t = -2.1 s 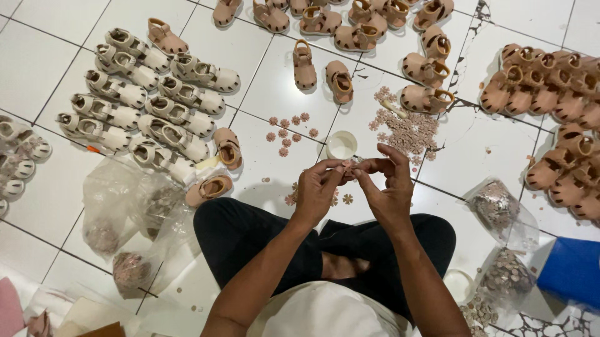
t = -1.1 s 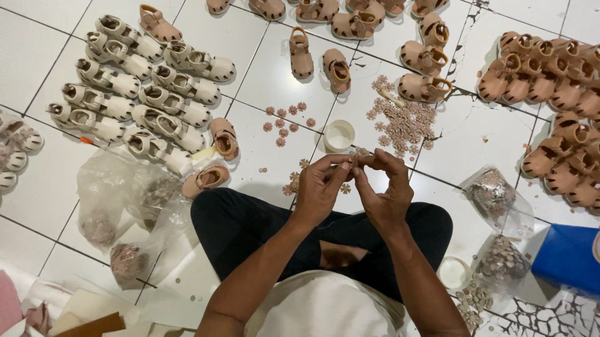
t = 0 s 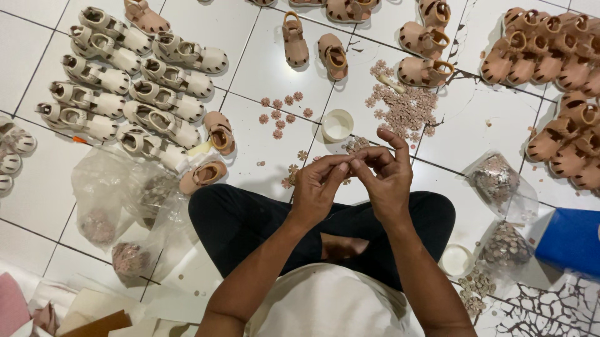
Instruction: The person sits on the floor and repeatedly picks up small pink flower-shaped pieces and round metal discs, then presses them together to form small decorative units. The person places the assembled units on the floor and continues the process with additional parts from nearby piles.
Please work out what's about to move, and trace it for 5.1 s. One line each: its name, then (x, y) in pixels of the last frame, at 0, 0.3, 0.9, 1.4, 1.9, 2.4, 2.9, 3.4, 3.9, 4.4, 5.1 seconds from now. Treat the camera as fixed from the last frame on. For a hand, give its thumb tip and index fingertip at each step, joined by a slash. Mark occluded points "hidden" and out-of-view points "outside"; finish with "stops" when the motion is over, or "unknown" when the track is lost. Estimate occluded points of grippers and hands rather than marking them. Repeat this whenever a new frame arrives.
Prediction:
pink layered flower piece: (352, 165) (348, 157) (298, 134) (290, 107) (298, 109) stops
pink flower piece: (346, 181) (346, 181) (346, 181) (346, 181) (346, 181) (348, 182) (338, 165) (344, 162) (311, 150) (309, 145) (342, 136)
left hand: (344, 167)/(354, 159) (337, 159)/(346, 154) (298, 130)/(299, 130) (294, 103)/(294, 100) (311, 127)/(309, 138) (348, 180)/(348, 176) (340, 167)/(334, 164) (338, 160)/(340, 162) (306, 151)/(311, 149) (304, 152)/(309, 148) (335, 140)/(340, 135)
right hand: (355, 162)/(378, 132) (398, 155)/(396, 135) (374, 186)/(382, 174) (375, 192)/(382, 178) (372, 186)/(377, 175) (367, 188)/(382, 168) (351, 167)/(367, 146) (349, 171)/(355, 153) (328, 140)/(340, 121) (332, 145)/(340, 135) (341, 150)/(348, 138)

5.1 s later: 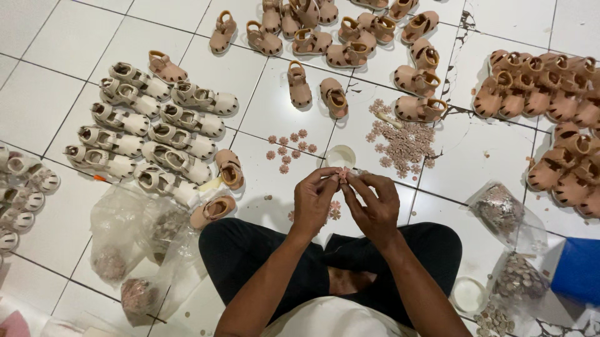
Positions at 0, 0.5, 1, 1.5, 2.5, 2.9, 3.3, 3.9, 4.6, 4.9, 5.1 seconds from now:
pink flower piece: (343, 174) (348, 176) (345, 179) (331, 186) (324, 190) (326, 190) (343, 192) (339, 192) (349, 195) stops
small beige flower piece: hidden hidden hidden hidden hidden (374, 186) (374, 189) (371, 192) (355, 191) (348, 197) (348, 195)
left hand: (337, 176)/(343, 171) (343, 180)/(348, 174) (337, 181)/(344, 176) (324, 187)/(328, 182) (318, 191)/(322, 187) (320, 191)/(324, 188) (336, 194)/(341, 189) (332, 195)/(337, 191) (341, 196)/(347, 191) stops
right hand: (344, 186)/(349, 175) (346, 187)/(350, 178) (362, 206)/(383, 200) (376, 184)/(384, 167) (368, 181)/(369, 167) (370, 182)/(382, 172) (379, 189)/(391, 180) (376, 193)/(388, 182) (358, 192)/(372, 179) (349, 200)/(368, 183) (350, 200)/(367, 182)

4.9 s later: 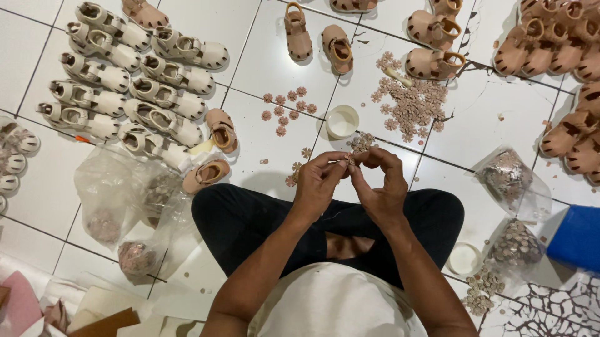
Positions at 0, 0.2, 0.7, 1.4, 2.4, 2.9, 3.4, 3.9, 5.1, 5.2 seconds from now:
pink flower piece: (350, 163) (350, 161) (351, 160) (357, 167) (355, 168) (287, 128) (285, 106) stops
left hand: (344, 162)/(350, 155) (345, 164)/(351, 156) (343, 164)/(351, 158) (352, 171)/(356, 164) (351, 171)/(353, 169) (297, 124)/(297, 125) (284, 105)/(284, 99) (300, 133)/(298, 145) (306, 160)/(309, 161) (302, 160)/(305, 160)
right hand: (352, 166)/(373, 148) (352, 166)/(373, 147) (364, 180)/(379, 162) (364, 170)/(385, 145) (356, 167)/(375, 141) (387, 176)/(406, 152) (402, 185)/(418, 169) (342, 172)/(344, 149) (334, 146)/(347, 126) (328, 141)/(341, 120)

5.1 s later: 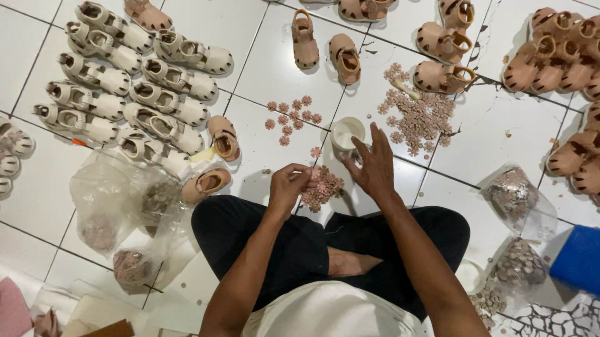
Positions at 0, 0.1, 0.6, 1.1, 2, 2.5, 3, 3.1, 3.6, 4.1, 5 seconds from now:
pink flower piece: (313, 174) (310, 171) (303, 172) (319, 167) (344, 160) (348, 158) (351, 164) (347, 164) (337, 164) (332, 162) (352, 171)
small beige flower piece: hidden hidden hidden hidden hidden hidden hidden hidden hidden (384, 162) (364, 171)
left hand: (309, 170)/(312, 171) (306, 170)/(308, 170) (299, 171)/(301, 168) (313, 165)/(316, 164) (335, 155)/(342, 156) (342, 159)/(348, 158) (342, 162)/(347, 161) (339, 160)/(345, 163) (327, 161)/(333, 166) (321, 159)/(329, 163) (343, 169)/(349, 171)
right hand: (339, 157)/(352, 137) (333, 152)/(346, 131) (339, 149)/(351, 136) (350, 155)/(354, 142) (348, 171)/(355, 159) (349, 171)/(353, 161) (348, 181)/(359, 170) (373, 196)/(404, 194) (386, 158)/(401, 136) (377, 163)/(384, 143) (369, 176)/(386, 157)

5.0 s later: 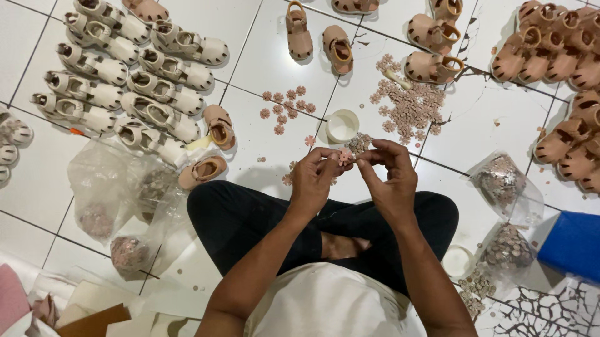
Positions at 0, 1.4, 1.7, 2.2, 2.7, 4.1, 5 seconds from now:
pink flower piece: (344, 157) (349, 163) (351, 162) (353, 171) (352, 170) (279, 120) (294, 123)
small beige flower piece: (355, 157) (351, 162) (352, 162) (353, 171) hidden hidden hidden
left hand: (336, 156)/(342, 158) (341, 160)/(350, 162) (342, 161)/(353, 161) (349, 170)/(349, 167) (348, 171)/(346, 170) (287, 124)/(281, 116) (311, 141)/(314, 133)
right hand: (360, 162)/(376, 143) (364, 173)/(384, 152) (359, 177)/(366, 162) (358, 169)/(376, 143) (353, 169)/(372, 143) (380, 186)/(393, 169) (374, 185)/(384, 169)

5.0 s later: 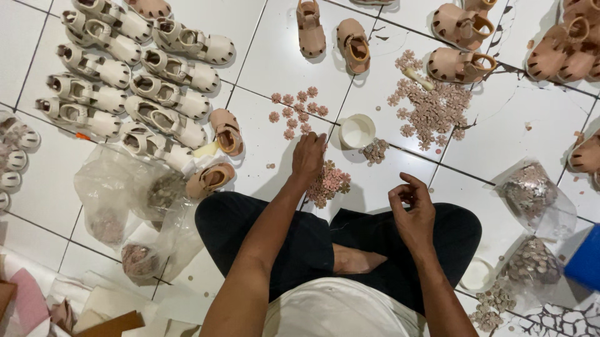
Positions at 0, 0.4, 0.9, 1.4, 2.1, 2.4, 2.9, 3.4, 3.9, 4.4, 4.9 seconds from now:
pink flower piece: (322, 143) (322, 146) (322, 143) (325, 146) (355, 163) (364, 165) (369, 170) (360, 171) (336, 169) (333, 169) (370, 171)
small beige flower piece: hidden hidden hidden hidden hidden hidden hidden hidden hidden (383, 152) (378, 166)
left hand: (323, 142)/(326, 134) (322, 144)/(323, 143) (324, 145)/(321, 146) (323, 145)/(326, 139) (345, 152)/(353, 147) (353, 159)/(360, 153) (358, 164)/(364, 156) (351, 165)/(360, 159) (324, 165)/(332, 160) (321, 167)/(328, 166) (355, 165)/(363, 160)
right hand: (390, 193)/(401, 175) (358, 155)/(366, 138) (338, 149)/(354, 136) (357, 159)/(367, 157) (359, 168)/(368, 152) (357, 172)/(363, 164) (361, 173)/(367, 163) (398, 196)/(431, 193) (388, 154)/(399, 135) (379, 151)/(390, 134) (382, 173)/(405, 159)

